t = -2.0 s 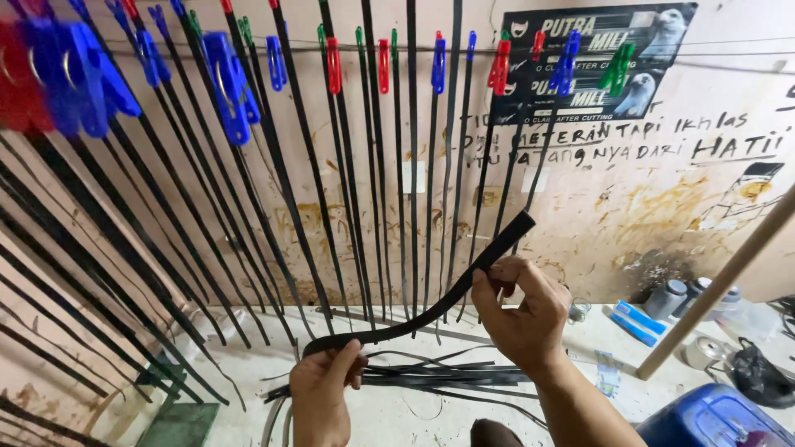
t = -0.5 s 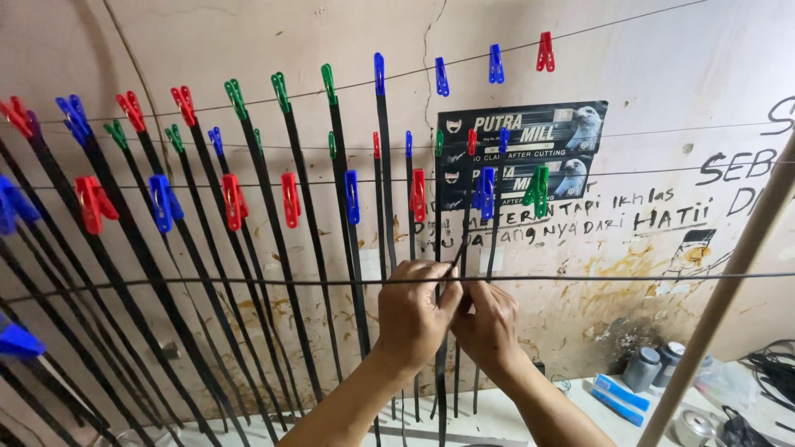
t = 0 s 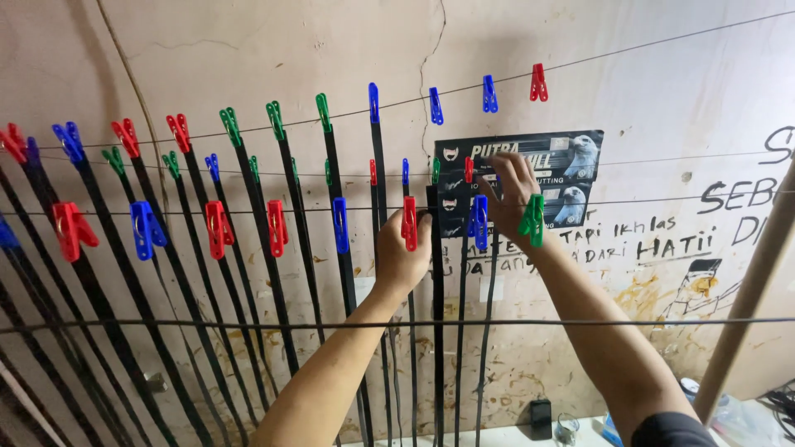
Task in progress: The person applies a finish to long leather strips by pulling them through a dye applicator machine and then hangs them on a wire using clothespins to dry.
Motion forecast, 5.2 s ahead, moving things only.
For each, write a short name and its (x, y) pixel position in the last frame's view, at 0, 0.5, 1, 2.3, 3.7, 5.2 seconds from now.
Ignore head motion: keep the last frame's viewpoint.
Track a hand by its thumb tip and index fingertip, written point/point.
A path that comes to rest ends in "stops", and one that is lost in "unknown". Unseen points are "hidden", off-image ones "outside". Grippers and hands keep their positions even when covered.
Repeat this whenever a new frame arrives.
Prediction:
black leather strip: (439, 317) (446, 286) (442, 272) (440, 266) (440, 286) (399, 403)
left hand: (427, 221)/(423, 226) (435, 172)/(434, 175) (437, 155)/(435, 155) (430, 139)/(431, 141) (443, 229)/(439, 207) outside
right hand: (479, 175)/(483, 161) (434, 118)/(432, 95) (425, 95)/(427, 70) (427, 83)/(430, 83) (459, 192)/(455, 172) outside

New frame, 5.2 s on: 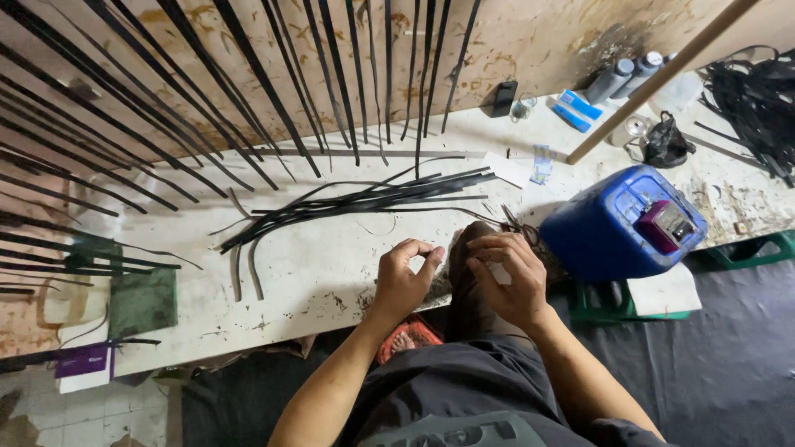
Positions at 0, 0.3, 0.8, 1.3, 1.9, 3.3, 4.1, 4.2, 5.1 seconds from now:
black leather strip: (354, 211) (354, 211) (354, 211) (354, 211) (354, 211) (354, 211) (351, 190) (348, 188) (399, 190)
left hand: (442, 247)/(437, 262) (440, 251)/(437, 266) (447, 266)/(451, 270) (486, 299)/(484, 303) (509, 321)/(509, 325) (501, 296)/(506, 294) (472, 194)/(472, 206) (471, 191)/(471, 203) (491, 187)/(492, 193)
right hand: (469, 257)/(476, 260) (467, 248)/(475, 257) (461, 267)/(463, 270) (505, 299)/(513, 303) (518, 321)/(527, 323) (522, 295)/(524, 299) (468, 208)/(470, 202) (465, 209)/(467, 201) (519, 185)/(526, 183)

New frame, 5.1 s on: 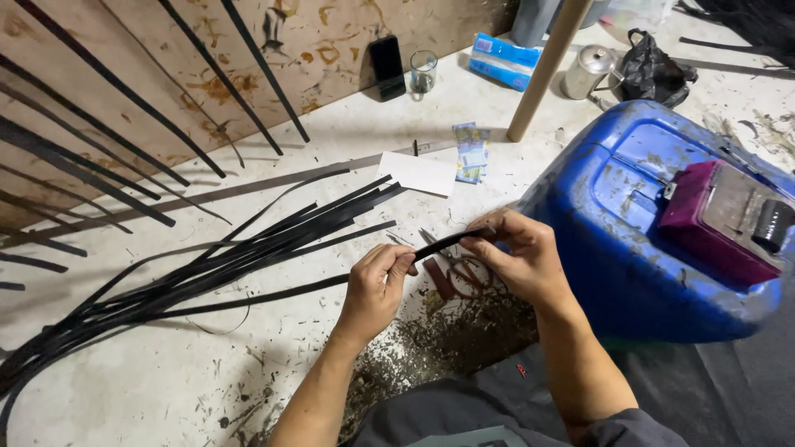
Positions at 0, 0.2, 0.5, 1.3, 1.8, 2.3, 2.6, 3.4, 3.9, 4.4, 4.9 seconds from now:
black leather strip: (230, 304) (243, 310) (282, 295) (599, 264) (626, 227) (618, 230) (613, 228) (606, 229) (583, 226) (597, 242) (597, 245)
left hand: (410, 255)/(417, 265) (423, 262)/(433, 269) (460, 262)/(456, 259) (766, 169)/(748, 195) outside outside outside (771, 177)/(768, 191) (692, 181)/(689, 176) (704, 203)/(713, 198) (724, 214)/(731, 210)
right hand: (461, 244)/(473, 237) (476, 250)/(485, 241) (526, 250)/(527, 241) (785, 223)/(790, 218) (777, 208)/(791, 220) (779, 209)/(781, 227) (777, 212)/(776, 228) (764, 215)/(769, 214) (754, 210)/(770, 218) (784, 235)/outside (764, 224)/(770, 230)

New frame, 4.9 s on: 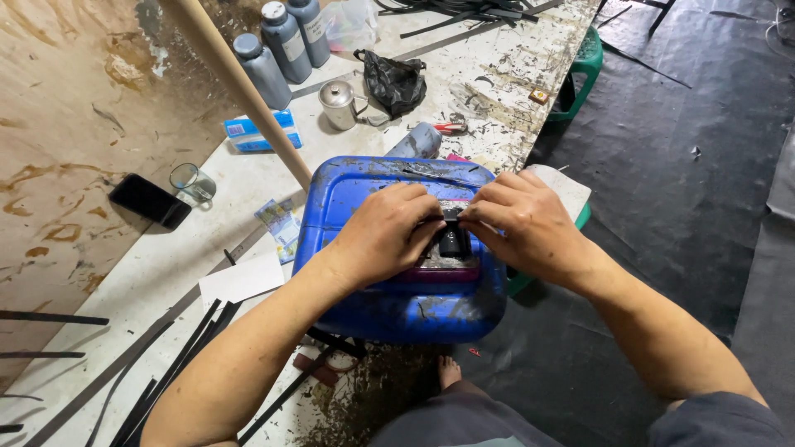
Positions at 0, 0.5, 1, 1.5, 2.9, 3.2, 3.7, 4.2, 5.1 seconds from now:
black leather strip: (330, 340) (326, 338) (322, 329) (357, 290) (448, 220) (467, 222) (462, 220) (457, 219) (448, 220)
right hand: (463, 218)/(470, 220) (460, 217)/(467, 223) (469, 220)/(477, 225) (485, 221)/(493, 222) (468, 220)/(472, 221) (497, 220)/(506, 224) (483, 218)/(489, 220) (463, 222)/(471, 220) (458, 217)/(462, 223)

